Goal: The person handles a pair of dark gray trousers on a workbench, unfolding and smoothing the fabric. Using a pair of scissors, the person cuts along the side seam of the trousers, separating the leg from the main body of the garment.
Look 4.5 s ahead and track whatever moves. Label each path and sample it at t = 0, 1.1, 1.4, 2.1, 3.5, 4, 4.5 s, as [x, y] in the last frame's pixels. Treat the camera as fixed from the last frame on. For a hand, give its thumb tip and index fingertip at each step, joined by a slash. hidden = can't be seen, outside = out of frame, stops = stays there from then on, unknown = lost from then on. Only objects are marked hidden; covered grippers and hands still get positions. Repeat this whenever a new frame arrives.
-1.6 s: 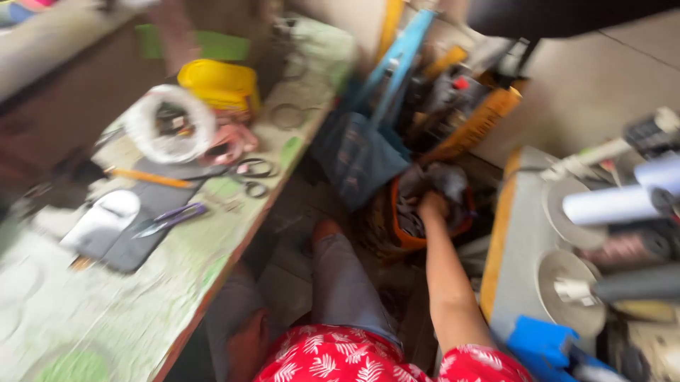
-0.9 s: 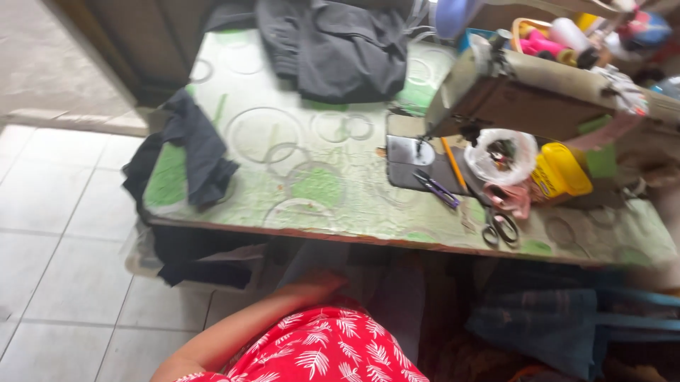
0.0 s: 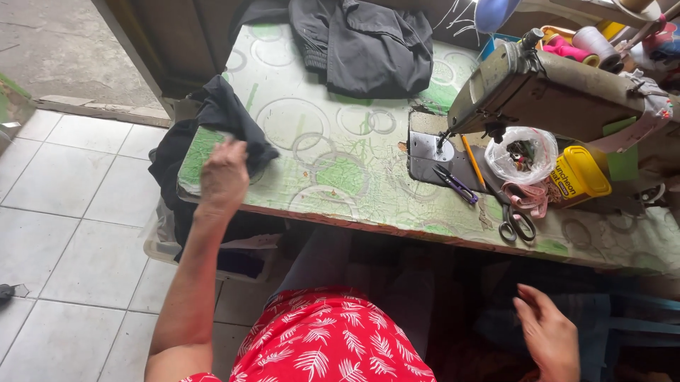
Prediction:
dark cut-off trouser leg piece: [234, 122] [356, 157] [344, 151] [344, 152] [345, 169] stops
left hand: [238, 158]/[244, 145] [326, 164]/[318, 153] [341, 173]/[337, 153] [305, 157]/[301, 150] unknown
right hand: [518, 301]/[519, 289] [479, 203]/[475, 187] [420, 207]/[418, 195] [411, 184]/[414, 163] unknown

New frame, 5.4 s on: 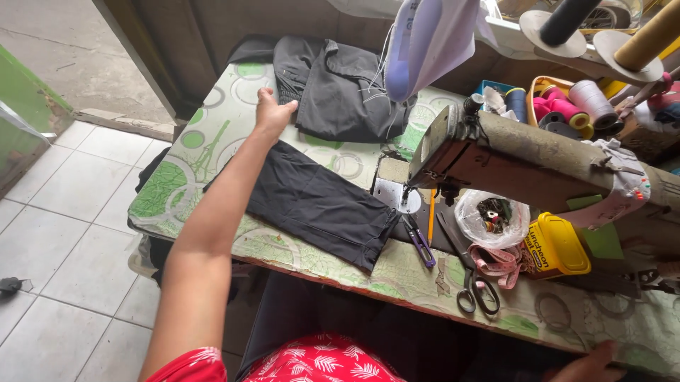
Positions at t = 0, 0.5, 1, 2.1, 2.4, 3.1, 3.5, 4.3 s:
dark gray trousers: [335, 90] [342, 93] [334, 110] [249, 144] [251, 145] [254, 148] [248, 175] [265, 171]
dark cut-off trouser leg piece: [313, 204] [313, 204] [313, 204] [382, 242] [392, 235] [363, 247] stops
left hand: [296, 100]/[273, 92] [293, 108]/[287, 101] [276, 117]/[273, 110] [143, 174]/[136, 164] [154, 180]/[126, 173] [182, 266]/[186, 262] [142, 272]/[150, 268] [186, 190]/[188, 188]
right hand: [620, 348]/[618, 355] [605, 338]/[614, 350] unknown

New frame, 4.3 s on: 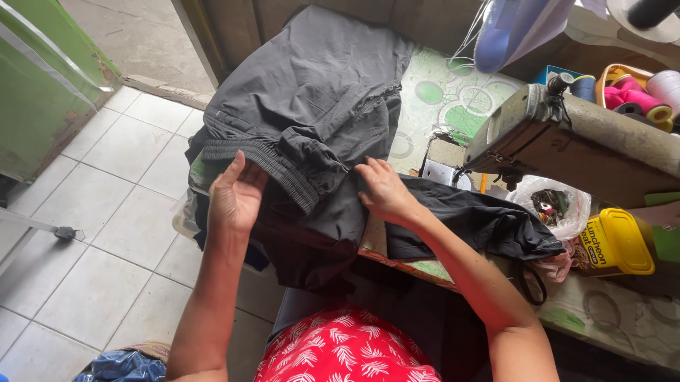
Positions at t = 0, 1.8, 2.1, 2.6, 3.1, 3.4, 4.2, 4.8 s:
dark gray trousers: [308, 143] [81, 93] [266, 149] [291, 156] [302, 162] [315, 148] [323, 152] [301, 148]
left hand: [243, 153]/[244, 152] outside [204, 254]/[204, 227] [186, 280]/[199, 281] [312, 108]/[309, 93] [371, 59]/[349, 28] [343, 62]/[336, 66] [254, 82]/[280, 44]
right hand: [361, 195]/[356, 166] outside [399, 34]/[393, 27] [418, 127]/[410, 114] [402, 103]/[400, 94] [404, 112]/[405, 104] [417, 132]/[408, 119] [391, 141]/[388, 126]

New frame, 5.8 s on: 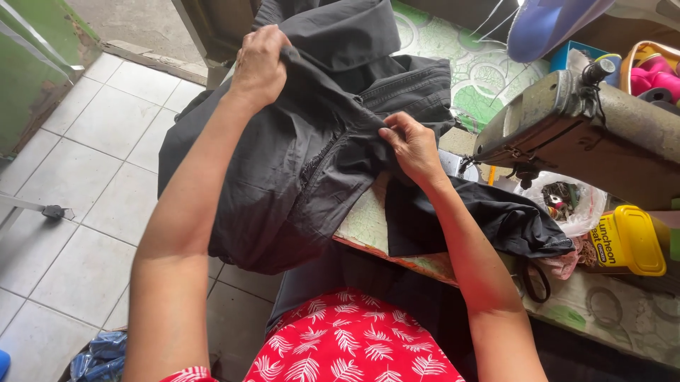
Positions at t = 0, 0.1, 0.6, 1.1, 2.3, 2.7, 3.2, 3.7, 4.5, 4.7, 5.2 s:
dark gray trousers: [297, 138] [300, 138] [311, 139] [307, 130] [262, 126] stops
dark cut-off trouser leg piece: [478, 218] [478, 218] [478, 218] [478, 218] [399, 216] [279, 125] [315, 170] [314, 167] stops
left hand: [273, 58]/[287, 52] [285, 52]/[288, 40] [306, 49]/[315, 34] [329, 189]/[323, 140] [325, 228]/[325, 217] [120, 156]/[127, 155] [246, 238]/[245, 236] [238, 227]/[225, 221] [252, 236]/[247, 241] [250, 236]/[244, 239] [271, 228]/[269, 230]
right hand: [380, 132]/[383, 127] [382, 134]/[383, 115] [388, 143]/[363, 115] [390, 151]/[372, 129] [500, 240]/[493, 225] [432, 97]/[417, 95] [406, 127]/[381, 110] [402, 131]/[382, 130] stops

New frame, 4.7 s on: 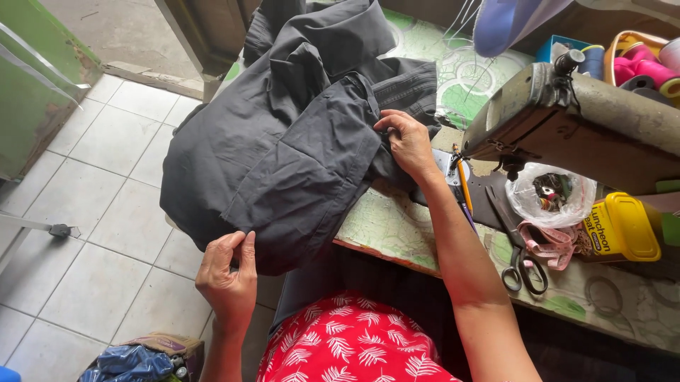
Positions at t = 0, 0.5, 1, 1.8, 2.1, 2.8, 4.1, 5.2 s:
dark cut-off trouser leg piece: [308, 168] [310, 166] [327, 166] [325, 165] [322, 171] [323, 166] [325, 173] [329, 170]
black-handled scissors: [517, 253] [517, 253] [517, 253] [517, 253] [517, 250] [528, 261] [396, 308] [406, 282]
left hand: [250, 236]/[245, 238] [271, 227]/[269, 230] [276, 174]/[299, 175] [335, 232]/[345, 218] [343, 240]/[362, 230] [357, 247]/[353, 235] [359, 250]/[354, 268] [358, 261]/[365, 255]
right hand: [394, 130]/[376, 128] [392, 128]/[376, 126] [366, 236]/[352, 229] [402, 134]/[396, 131] [521, 262]/[523, 248] [536, 280]/[535, 277] [408, 338]/[398, 345] [409, 314]/[404, 320]

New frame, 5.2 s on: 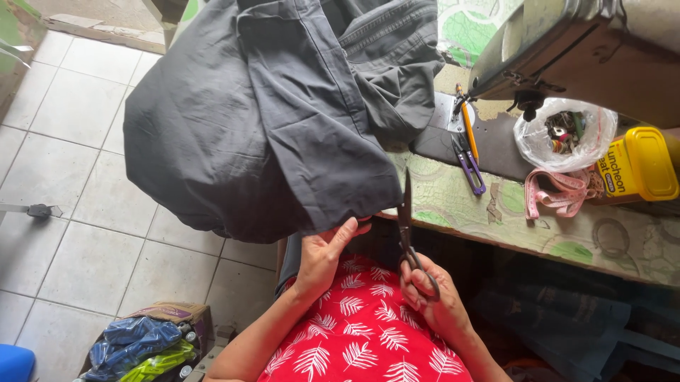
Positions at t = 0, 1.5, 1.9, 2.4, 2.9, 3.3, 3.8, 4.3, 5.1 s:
dark cut-off trouser leg piece: [317, 122] [308, 124] [311, 135] [303, 135] [311, 92] [282, 75] [248, 136] [218, 97] [283, 136]
black-handled scissors: [408, 240] [516, 169] [517, 175] stops
left hand: [356, 222]/[363, 216] [271, 26]/[264, 23] [264, 35]/[253, 28] outside/[256, 2] [255, 57]/[230, 30] [196, 33]/[5, 37] [226, 92]/outside [83, 57]/outside [179, 99]/[188, 89]
right hand: [413, 273]/[408, 279] [515, 194]/[522, 191] [387, 258]/[378, 242] [359, 241]/[349, 233] [371, 212]/[359, 191] [348, 173]/[349, 166] [340, 173]/[317, 176] [310, 195]/[311, 193] [402, 156]/[400, 155]

